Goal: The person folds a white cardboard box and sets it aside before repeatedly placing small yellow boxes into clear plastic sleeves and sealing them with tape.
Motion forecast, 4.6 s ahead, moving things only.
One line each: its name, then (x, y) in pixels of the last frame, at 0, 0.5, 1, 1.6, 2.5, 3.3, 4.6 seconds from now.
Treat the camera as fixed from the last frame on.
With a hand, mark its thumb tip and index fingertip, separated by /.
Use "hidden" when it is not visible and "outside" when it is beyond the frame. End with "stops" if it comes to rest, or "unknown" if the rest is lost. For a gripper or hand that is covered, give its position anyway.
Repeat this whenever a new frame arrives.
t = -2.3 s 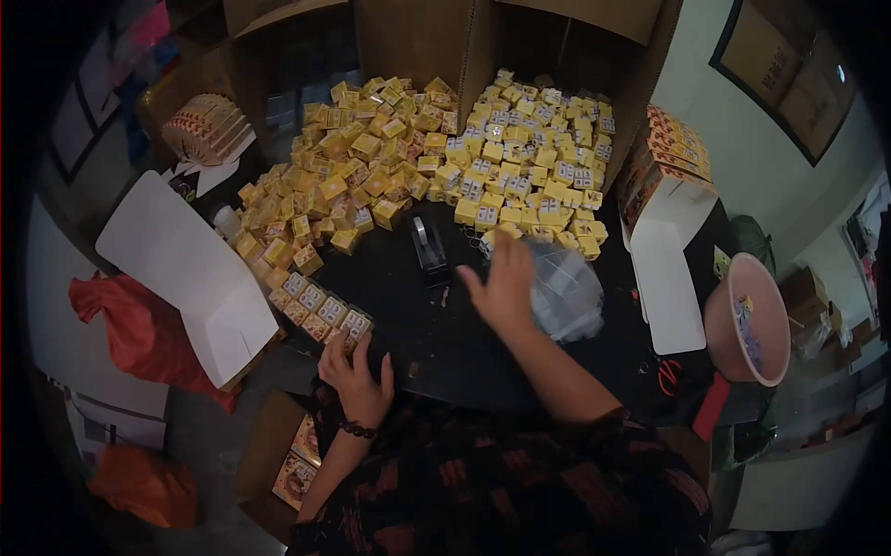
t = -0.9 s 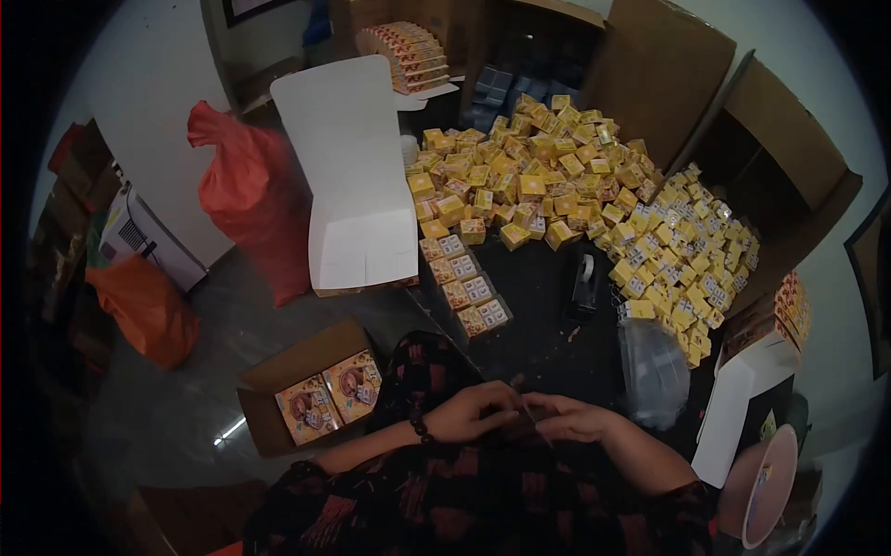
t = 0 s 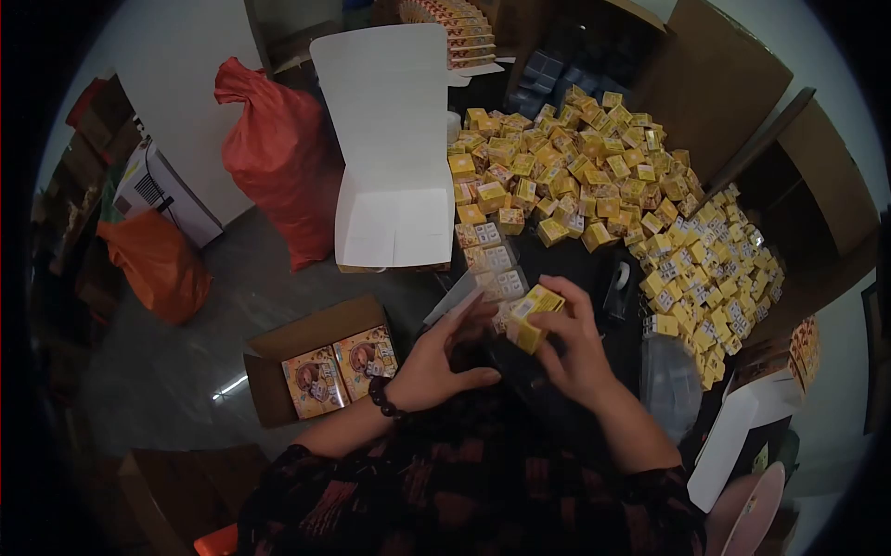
clear plastic sleeve: (466, 296) (546, 314) (585, 361) (578, 348) (558, 392) (519, 425) (558, 372)
small yellow box: (535, 318) (572, 397) (625, 356) (593, 346) (558, 396) (506, 407) (539, 370)
yellow keychain toy: hidden hidden hidden hidden hidden (709, 326) (563, 370)
left hand: (493, 371)/(487, 302) (551, 404)/(541, 317) (560, 396)/(576, 354) (561, 396)/(580, 360) (553, 405)/(552, 358) (500, 415)/(508, 386) (528, 385)/(562, 352)
right hand: (542, 337)/(539, 311) (581, 409)/(584, 376) (620, 366)/(639, 332) (601, 364)/(613, 329) (571, 386)/(571, 371) (700, 346)/(704, 318) (567, 386)/(566, 390)

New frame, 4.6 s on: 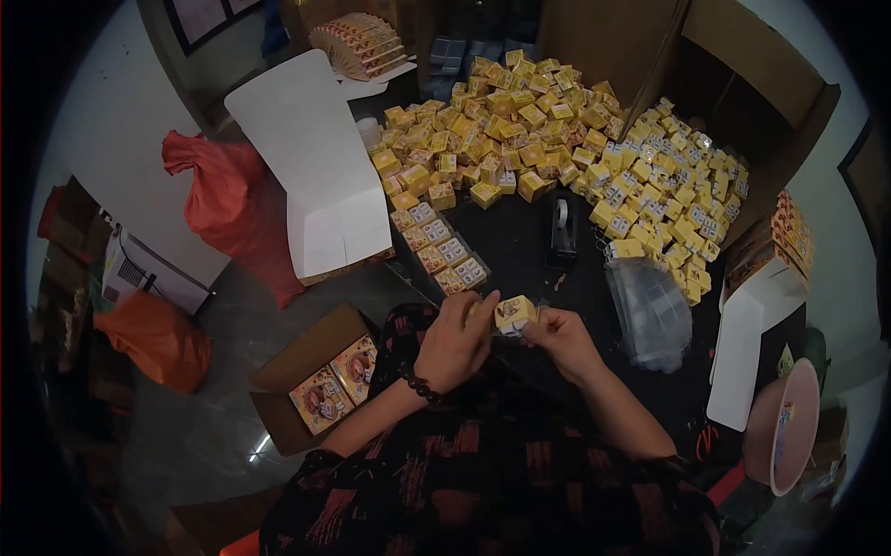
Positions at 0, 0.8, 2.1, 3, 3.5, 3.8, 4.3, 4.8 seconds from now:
clear plastic sleeve: (507, 316) (513, 341) (509, 341) (514, 367) (520, 363) (543, 284) (541, 288) (545, 293)
small yellow box: (487, 318) (489, 331) (509, 365) (513, 381) (516, 377) (537, 296) (535, 301) (542, 302)
yellow keychain toy: (515, 314) (521, 343) (507, 339) (514, 350) (525, 354) (550, 275) (545, 280) (548, 287)
left hand: (481, 335)/(497, 293) (495, 350)/(510, 308) (508, 362)/(521, 318) (516, 357)/(532, 327) (529, 333)/(539, 321) (553, 258)/(551, 246) (551, 258)/(553, 254) (557, 304)/(558, 270)
right hand: (524, 329)/(525, 333) (539, 332)/(552, 324) (525, 343)/(524, 337) (528, 345)/(528, 339) (546, 343)/(536, 331) (574, 247)/(573, 247) (572, 267)/(570, 270) (572, 290)/(570, 298)

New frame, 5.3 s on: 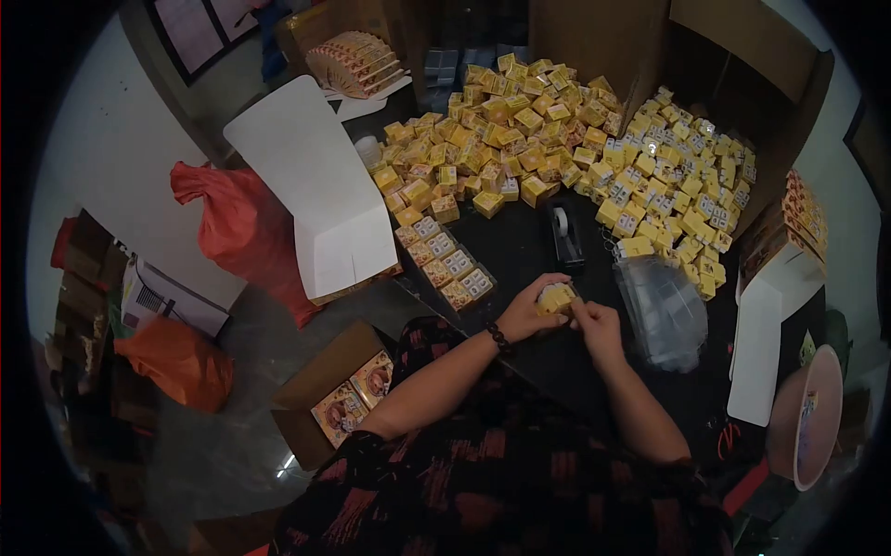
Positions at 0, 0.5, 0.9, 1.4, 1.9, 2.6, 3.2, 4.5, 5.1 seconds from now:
clear plastic sleeve: (555, 299) (556, 294) (552, 291) (534, 288) (414, 205) (412, 222) stops
small yellow box: (551, 307) (551, 309) (553, 306) (539, 303) (404, 209) (401, 227) stops
yellow keychain toy: (557, 295) (560, 284) (552, 281) (529, 277) (417, 192) (421, 215) stops
clear plastic sleeve: hidden hidden hidden hidden hidden (675, 305) (536, 333) (364, 266) (434, 292)
small yellow box: hidden hidden hidden hidden hidden hidden hidden (460, 211) (517, 265)
left hand: (564, 320)/(568, 278) (563, 292)/(563, 255) (554, 282)/(559, 259) (505, 269)/(539, 273) (428, 228)/(422, 195) (375, 278)/(366, 258) (536, 352)/(522, 311) (394, 326)/(374, 277) (451, 337)/(428, 283)
right hand: (570, 306)/(573, 318) (577, 247)/(577, 252) (578, 275)/(575, 279) (545, 321)/(550, 331) (555, 330)/(563, 323) (696, 294)/(709, 294) (572, 341)/(567, 335) (467, 223)/(461, 188) (519, 277)/(511, 239)

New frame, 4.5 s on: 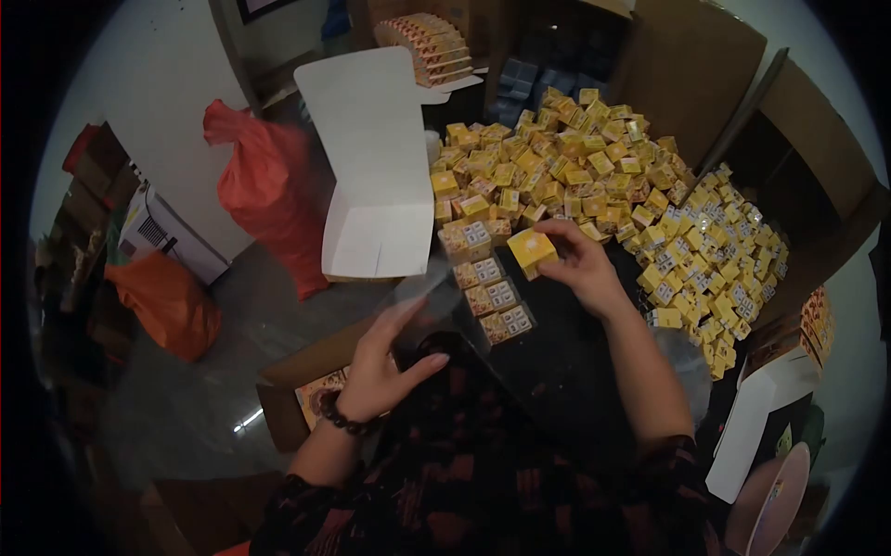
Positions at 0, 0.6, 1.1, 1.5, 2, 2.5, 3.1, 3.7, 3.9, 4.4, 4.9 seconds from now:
clear plastic sleeve: (425, 289) (500, 340) (515, 341) (505, 370) (501, 379) (527, 352) (528, 400) (534, 411) (546, 408) (517, 410) (521, 384)
small yellow box: (532, 252) (594, 337) (547, 404) (578, 351) (556, 355) (548, 345) (527, 407) (534, 416) (546, 412) (512, 407) (511, 385)
left hand: (445, 362)/(432, 303) (507, 389)/(495, 327) (528, 412)/(511, 345) (517, 414)/(512, 366) (505, 401)/(517, 375) (522, 411)/(532, 377) (517, 424)/(523, 389) (525, 425)/(532, 383) (536, 422)/(553, 389) (502, 406)/(504, 369) (515, 409)/(523, 361)
right hand: (537, 267)/(539, 227) (596, 351)/(593, 307) (549, 412)/(556, 372) (579, 355)/(589, 330) (561, 357)/(568, 336) (570, 369)/(576, 341) (542, 405)/(536, 390) (547, 402)/(542, 395) (557, 402)/(550, 396) (724, 308)/(732, 287) (730, 313)/(736, 304)

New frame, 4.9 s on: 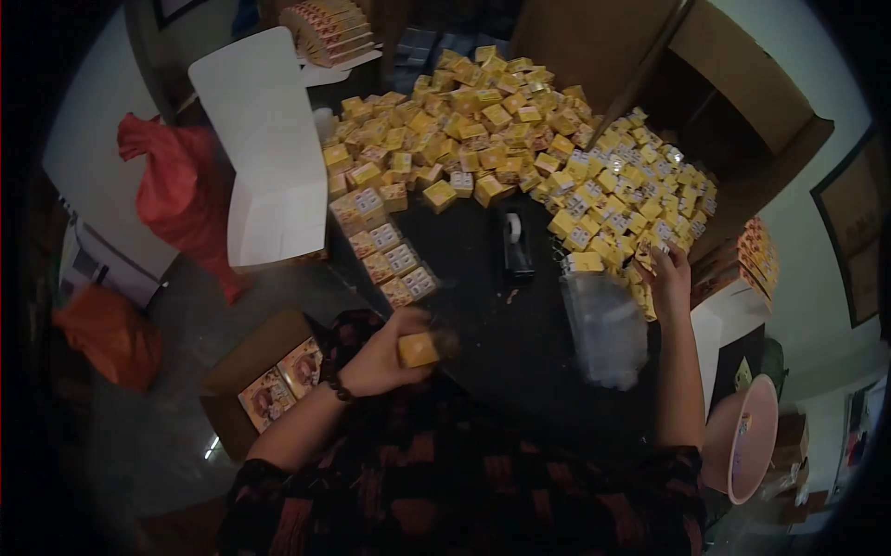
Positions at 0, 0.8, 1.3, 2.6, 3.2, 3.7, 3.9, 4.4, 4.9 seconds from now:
clear plastic sleeve: (427, 346) (448, 343) (459, 357) (459, 389) (495, 340) (504, 304) (503, 305) (511, 320) (382, 243)
small yellow box: (418, 349) (435, 362) (457, 380) (453, 407) (487, 355) (497, 318) (496, 319) (506, 331) (368, 254)
yellow keychain toy: (654, 250) (450, 341) (458, 358) (461, 376) (501, 327) (509, 294) (507, 296) (513, 313) (385, 235)
left hand: (427, 374)/(426, 322) (454, 364)/(443, 303) (461, 396)/(474, 327) (462, 391)/(475, 353) (500, 321)/(508, 305) (511, 280)/(512, 265) (509, 282)/(510, 262) (514, 327)/(515, 285) (388, 256)/(364, 215)
right hand: (652, 249)/(660, 240) (483, 353)/(480, 339) (477, 359)/(483, 354) (473, 367)/(468, 355) (528, 311)/(524, 301) (533, 273)/(532, 276) (527, 288)/(525, 289) (520, 328)/(519, 341) (642, 309)/(655, 299)

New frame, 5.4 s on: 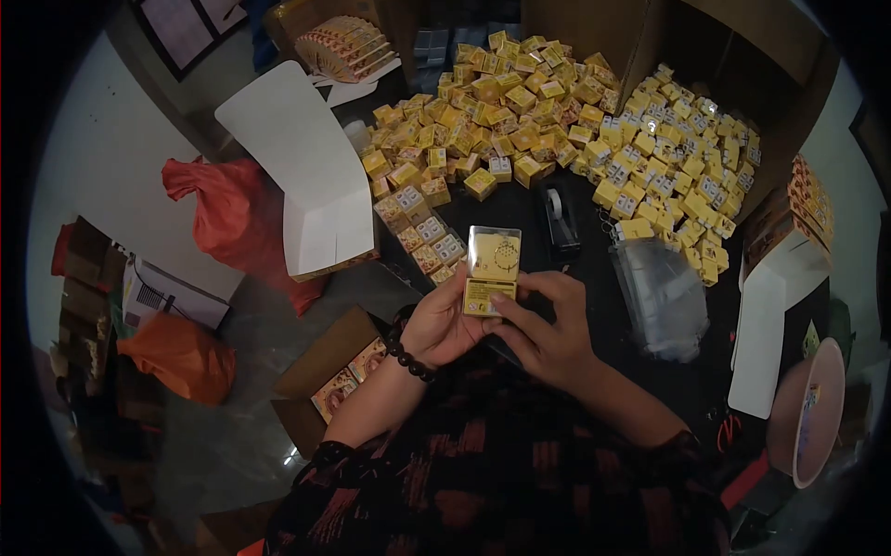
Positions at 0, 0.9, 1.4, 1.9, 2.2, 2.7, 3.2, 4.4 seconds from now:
clear plastic sleeve: (491, 272) (524, 237) (537, 235) (533, 253) (513, 264) (426, 221) stops
small yellow box: (489, 297) (527, 254) (539, 249) (536, 271) (514, 287) (414, 227) stops
yellow keychain toy: (494, 256) (524, 226) (539, 223) (533, 240) (514, 251) (434, 216) stops
clear plastic sleeve: hidden hidden hidden hidden hidden hidden (679, 286) (486, 381)
left hand: (457, 262)/(505, 259) (503, 232)/(528, 229) (523, 223)/(550, 223) (513, 243)/(545, 232) (489, 257)/(509, 244) (433, 235)/(419, 202) (536, 332)/(536, 296) (471, 399)/(489, 385)
right hand: (508, 324)/(503, 298) (582, 228)/(585, 227) (573, 253)/(573, 254) (556, 283)/(552, 292) (548, 304)/(562, 303) (682, 281)/(698, 268) (702, 278)/(710, 272) (439, 176)/(454, 167)

